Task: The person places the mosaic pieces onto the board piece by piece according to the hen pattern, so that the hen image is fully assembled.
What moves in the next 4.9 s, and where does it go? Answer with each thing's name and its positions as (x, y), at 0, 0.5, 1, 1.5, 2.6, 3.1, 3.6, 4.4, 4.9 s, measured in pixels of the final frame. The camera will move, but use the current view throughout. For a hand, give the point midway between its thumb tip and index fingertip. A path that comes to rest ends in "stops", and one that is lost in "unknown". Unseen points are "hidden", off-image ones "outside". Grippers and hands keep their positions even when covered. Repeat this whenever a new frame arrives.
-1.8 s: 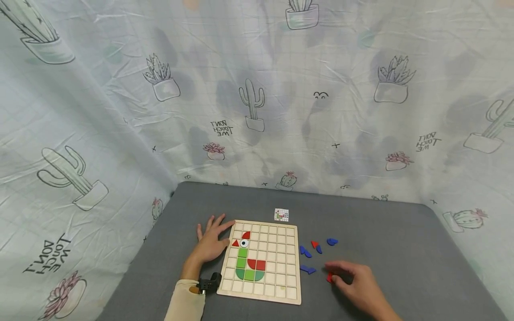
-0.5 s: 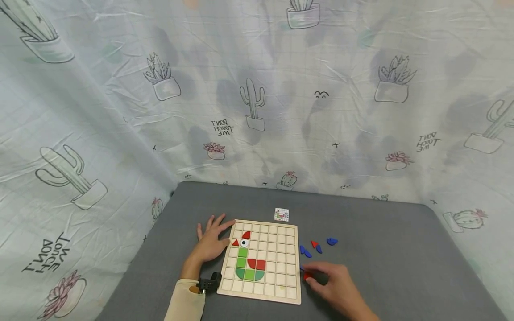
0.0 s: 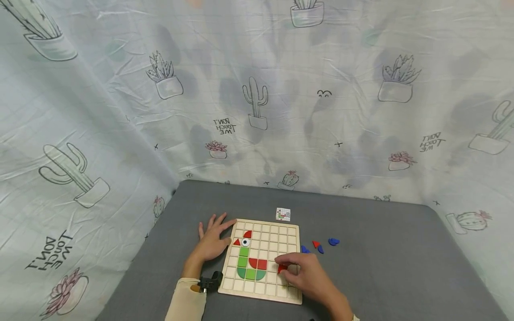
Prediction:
red quarter-circle piece: (283, 268) (273, 265) stops
blue semicircle piece: (306, 267) (306, 267) (306, 267) (306, 267) (306, 267) (306, 267) (305, 267) (280, 257) (272, 257)
blue semicircle piece: (315, 270) (315, 270) (315, 270) hidden (314, 275) (314, 280) (312, 276) stops
right hand: (277, 271) (266, 267) (267, 266) (294, 267) (309, 276) (310, 280) (308, 280) (275, 261) (266, 258)

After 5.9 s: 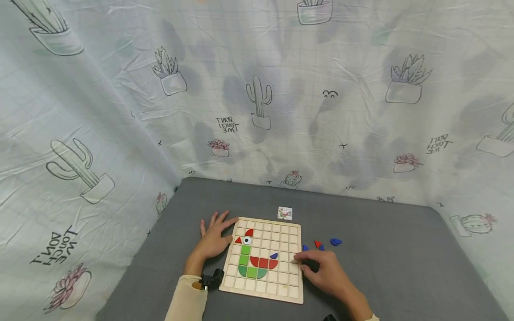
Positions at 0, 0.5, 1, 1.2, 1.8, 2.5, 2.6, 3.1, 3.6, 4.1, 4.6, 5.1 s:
blue semicircle piece: (314, 277) (314, 277) (313, 275) (311, 274) (308, 275) (310, 279) (310, 279) (309, 270) (290, 250) (284, 247) stops
right hand: (297, 265) (313, 278) (310, 277) (307, 278) (304, 278) (307, 284) (307, 285) (306, 274) (286, 253) (277, 250) (283, 250) (313, 252)

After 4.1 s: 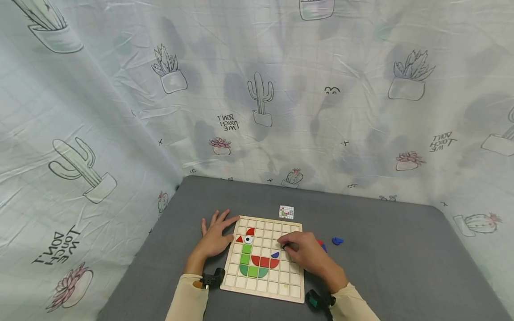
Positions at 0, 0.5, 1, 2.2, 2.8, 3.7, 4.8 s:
blue semicircle piece: (324, 248) hidden hidden (315, 259) (287, 255) stops
right hand: (278, 248) (284, 248) (314, 250) (312, 262) (282, 259) (279, 260) (311, 255)

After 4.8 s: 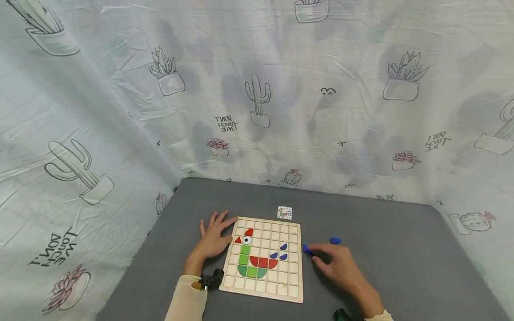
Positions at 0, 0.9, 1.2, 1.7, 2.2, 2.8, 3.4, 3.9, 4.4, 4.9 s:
blue semicircle piece: (310, 252) (315, 271) (313, 271) (291, 265) (283, 267) stops
blue semicircle piece: (337, 240) (337, 240) (337, 240) (337, 240) (337, 240) (337, 240) (337, 240) (338, 239) (343, 246) (321, 247)
right hand: (309, 255) (313, 276) (311, 274) (287, 270) (276, 272) (281, 268) (323, 237) (334, 241) (341, 247) (319, 249)

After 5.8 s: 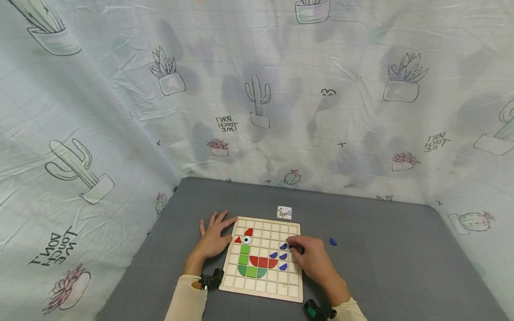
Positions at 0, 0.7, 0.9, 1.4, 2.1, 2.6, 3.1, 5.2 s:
blue semicircle piece: (333, 242) (333, 242) (333, 242) (333, 242) (332, 241) (320, 247) (302, 254) (293, 258)
right hand: (287, 248) (301, 247) (316, 245) (337, 240) (330, 241) (318, 247) (299, 257) (301, 250)

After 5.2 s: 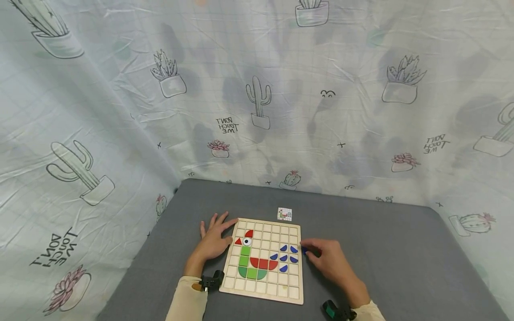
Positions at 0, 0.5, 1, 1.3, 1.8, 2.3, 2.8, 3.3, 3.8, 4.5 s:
blue semicircle piece: (305, 250) (316, 264) (316, 265) (319, 271) (313, 269) (295, 268) stops
red triangle piece: (322, 251) (322, 251) (322, 251) (322, 251) (322, 251) (322, 251) (322, 251) (321, 251) (321, 251) (308, 255)
right hand: (301, 251) (313, 265) (311, 267) (318, 275) (310, 271) (290, 271) (288, 272) (307, 260) (320, 249) (306, 256)

